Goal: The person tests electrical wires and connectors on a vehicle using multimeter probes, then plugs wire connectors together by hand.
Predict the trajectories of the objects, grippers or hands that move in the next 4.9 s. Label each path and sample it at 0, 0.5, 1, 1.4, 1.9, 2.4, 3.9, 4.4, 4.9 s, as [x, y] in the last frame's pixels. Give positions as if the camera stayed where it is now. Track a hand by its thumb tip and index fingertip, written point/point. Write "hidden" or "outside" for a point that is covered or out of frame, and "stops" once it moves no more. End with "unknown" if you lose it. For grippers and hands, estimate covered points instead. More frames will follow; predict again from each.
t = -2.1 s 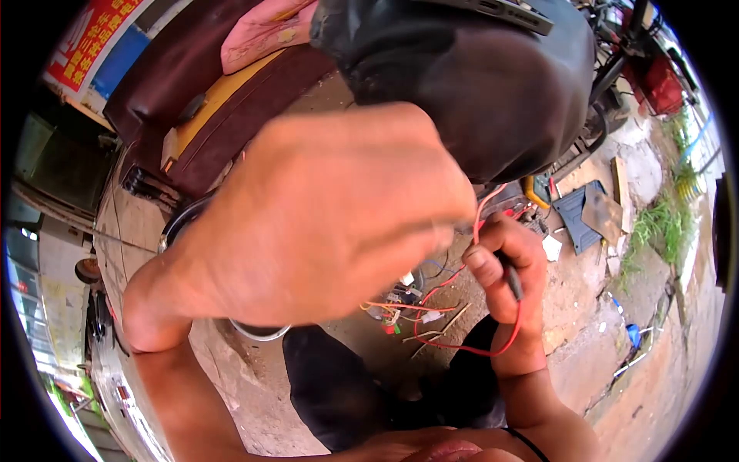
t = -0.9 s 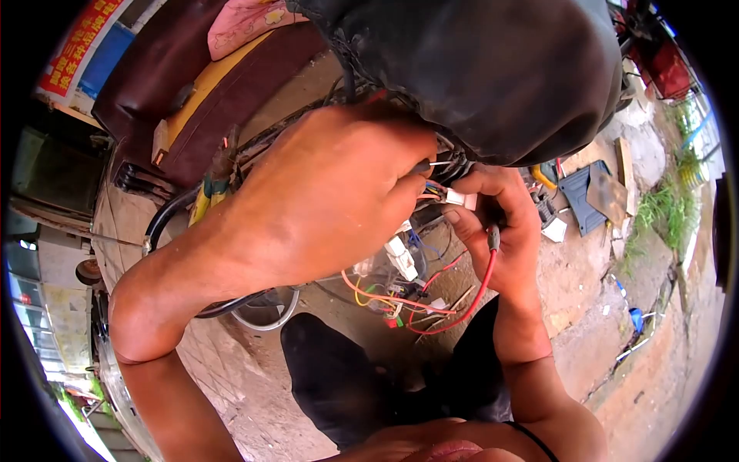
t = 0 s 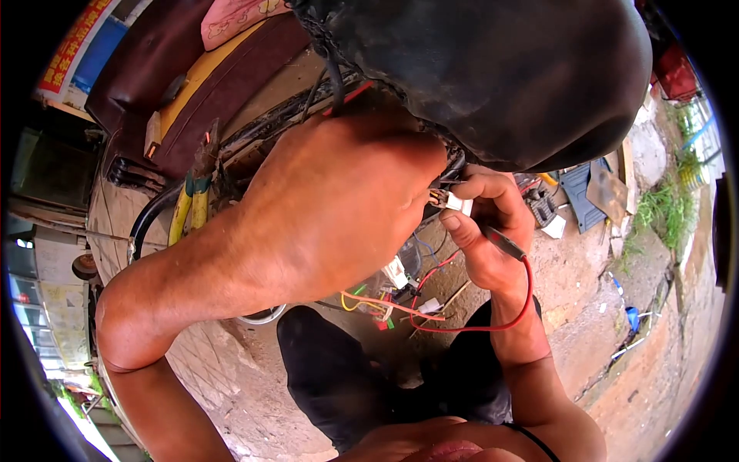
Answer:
grey multimeter probe with black lead: [434, 183] [445, 191] [444, 190] [450, 192] hidden hidden hidden hidden hidden
white plastic wire connector: [456, 203] [459, 204] [459, 203] [461, 205] [464, 203] [466, 205] [469, 207] [476, 210] [472, 216]
left hand: [413, 186]/[416, 169] [424, 195]/[430, 182] [422, 193]/[425, 178] [431, 196]/[431, 183] [444, 196]/[445, 168] [418, 194]/[440, 157] [404, 195]/[419, 191] [413, 199]/[426, 198] [412, 206]/[420, 196]

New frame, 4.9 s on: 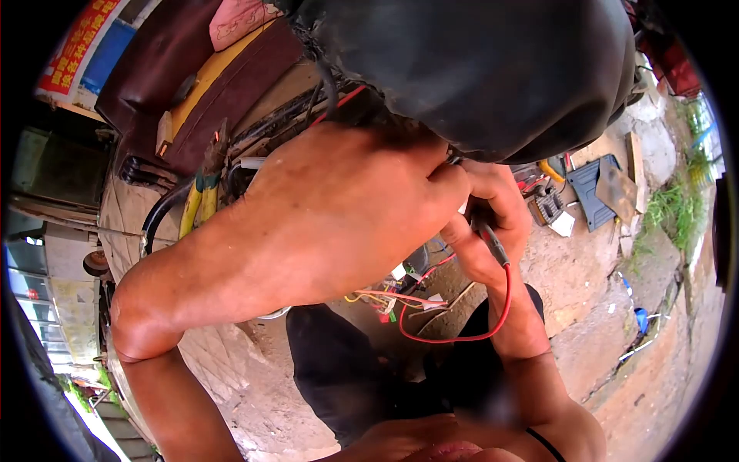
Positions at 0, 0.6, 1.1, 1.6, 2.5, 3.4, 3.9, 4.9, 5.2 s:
grey multimeter probe with red tip and red lead: [490, 238] [475, 236] [479, 236] [479, 233] [487, 229] [489, 224] [488, 220] [492, 213] [491, 214]
white plastic wire connector: [463, 207] [449, 199] [456, 202] [458, 198] [458, 195] [459, 197] [459, 192] stops
left hand: [406, 198]/[412, 188] [378, 199]/[378, 186] [385, 205]/[390, 191] [364, 214]/[370, 197] [366, 193]/[370, 185] [376, 196]/[377, 189] [377, 184]/[385, 181] [357, 193]/[378, 175] [360, 192]/[382, 173]
right hand: [431, 210]/[448, 184] [429, 211]/[448, 184] [429, 210]/[450, 182] [432, 207]/[452, 183] [434, 209]/[448, 180] [434, 209]/[443, 180] [439, 205]/[447, 178] [443, 201]/[446, 179] [442, 200]/[447, 177]

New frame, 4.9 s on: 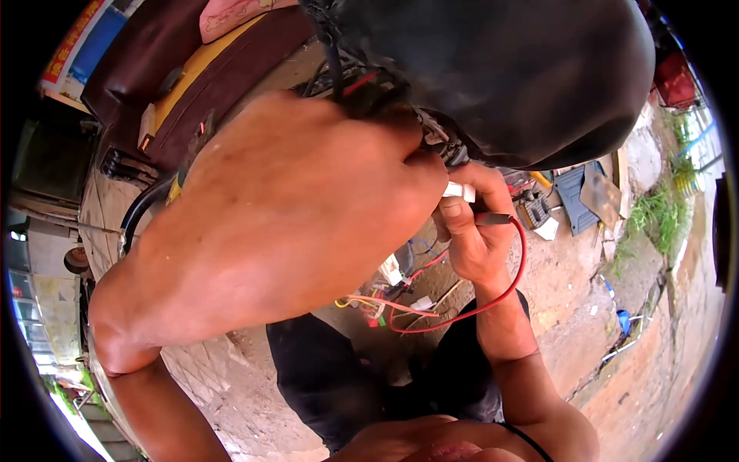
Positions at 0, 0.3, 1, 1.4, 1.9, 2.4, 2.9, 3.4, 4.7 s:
white plastic wire connector: [458, 192] [459, 192] [462, 192] [465, 193] [458, 191] [458, 191] [461, 195] [460, 193] [455, 176]
left hand: [357, 194]/[381, 175] [359, 193]/[385, 173] [375, 202]/[386, 181] [383, 207]/[400, 184] [358, 191]/[387, 175] [367, 184]/[390, 171] [373, 196]/[394, 184] [381, 190]/[408, 180] [373, 170]/[400, 137]
right hand: [441, 204]/[444, 181] [440, 203]/[445, 180] [436, 202]/[440, 180] [436, 202]/[441, 178] [436, 202]/[441, 179] [435, 201]/[440, 181] [433, 205]/[440, 180] [432, 202]/[437, 177] [441, 194]/[448, 156]

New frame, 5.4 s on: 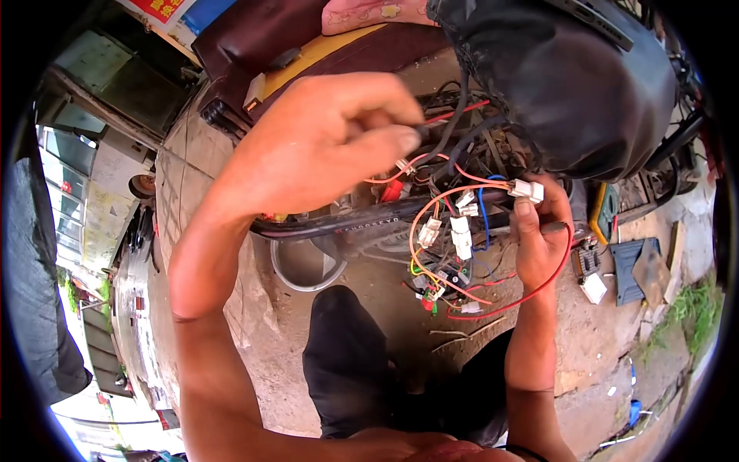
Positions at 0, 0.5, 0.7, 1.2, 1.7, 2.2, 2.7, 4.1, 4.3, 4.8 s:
grey multimeter probe with red tip and red lead: [550, 228] [550, 229] [548, 233] [548, 232] [551, 238] [551, 237] [553, 237] [467, 292] [475, 288] [472, 292]
grey multimeter probe with black lead: [404, 133] [356, 164] [394, 163] [365, 171] [374, 97] [413, 88] [420, 102] [363, 195] [355, 185] [335, 203]
orange wire with bare end: [421, 158] [421, 158] [421, 158] [413, 165] [454, 126] [442, 133] [442, 136] [433, 158] [429, 158] [427, 170]
left hand: [406, 140]/[408, 130] [372, 172]/[367, 152] [401, 180]/[391, 162] [356, 183]/[353, 170] [408, 101]/[398, 81] [418, 90]/[422, 59] [428, 103]/[428, 84] [419, 146]/[433, 118] [408, 127]/[435, 102] [410, 163]/[434, 158]
right hand: [518, 200]/[526, 179] [514, 206]/[525, 185] [513, 208]/[525, 187] [514, 210]/[526, 187] [518, 214]/[531, 190] [519, 212]/[531, 189] [522, 210]/[533, 188] [422, 253]/[427, 170] [428, 247]/[437, 168] [438, 257]/[429, 190]

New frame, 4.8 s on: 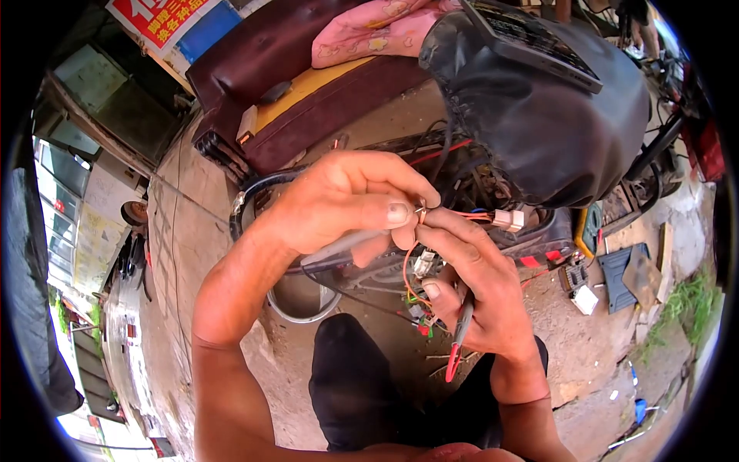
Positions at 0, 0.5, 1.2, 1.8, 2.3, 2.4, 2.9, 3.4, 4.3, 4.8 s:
grey multimeter probe with red tip and red lead: [465, 314] [470, 313] [574, 312] [580, 265] [587, 245] [583, 241] [576, 235] [570, 238] [568, 239] [577, 237]
left hand: [408, 208]/[428, 201] [411, 212]/[424, 204] [422, 201]/[433, 194] [420, 195]/[429, 189] [415, 196]/[422, 192] [410, 195]/[419, 190] [409, 193]/[418, 192] [415, 195]/[421, 200] [411, 198]/[422, 194] [427, 203]/[435, 195]
right hand: [434, 285]/[425, 229] [439, 285]/[428, 227] [572, 302]/[539, 260] [586, 247]/[572, 243] [564, 240]/[572, 221] [562, 235]/[565, 220] [562, 232]/[553, 224] [550, 235]/[547, 225] [547, 234]/[545, 225] [554, 233]/[559, 222]

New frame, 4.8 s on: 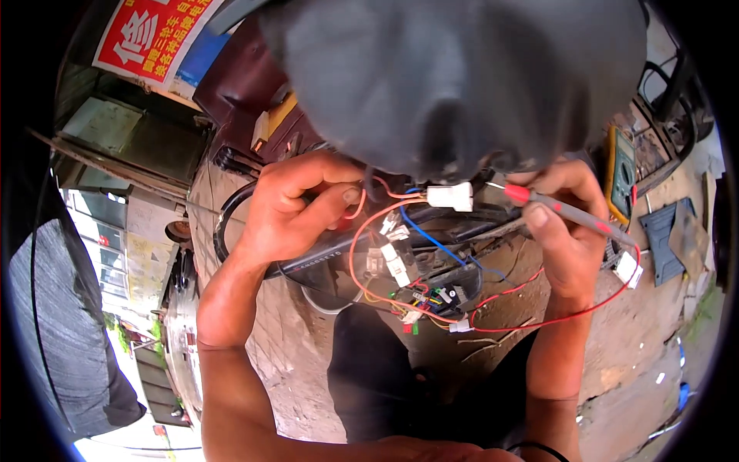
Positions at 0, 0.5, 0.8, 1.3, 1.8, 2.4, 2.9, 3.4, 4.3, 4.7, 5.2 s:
grey multimeter probe with red tip and red lead: [566, 211] [442, 289] [415, 285] [416, 282] [415, 289] [419, 283] [543, 244] [564, 225] [568, 223] [566, 226] [561, 218]
grey multimeter probe with black lead: hidden [298, 259] hidden hidden hidden hidden hidden hidden [244, 222] hidden hidden
orange wire with bare end: [360, 206] [345, 228] [341, 241] [342, 243] [340, 243] [344, 242] [345, 237] [357, 236] [281, 193] [317, 209] [348, 217]
left hand: [351, 195]/[361, 184] [332, 218]/[348, 200] [328, 236]/[346, 212] [331, 234]/[349, 216] [329, 235]/[349, 215] [331, 234]/[350, 214] [335, 229]/[352, 213] [347, 225]/[363, 212] [234, 170]/[247, 145] [287, 187]/[302, 167] [334, 194]/[344, 176]
right hand: [525, 210]/[538, 191] [417, 307]/[418, 251] [399, 296]/[388, 250] [401, 292]/[389, 245] [402, 305]/[395, 258] [402, 291]/[394, 247] [549, 257]/[536, 217] [567, 210]/[544, 201] [576, 212]/[553, 202] [567, 210]/[545, 201] [555, 198]/[534, 201]

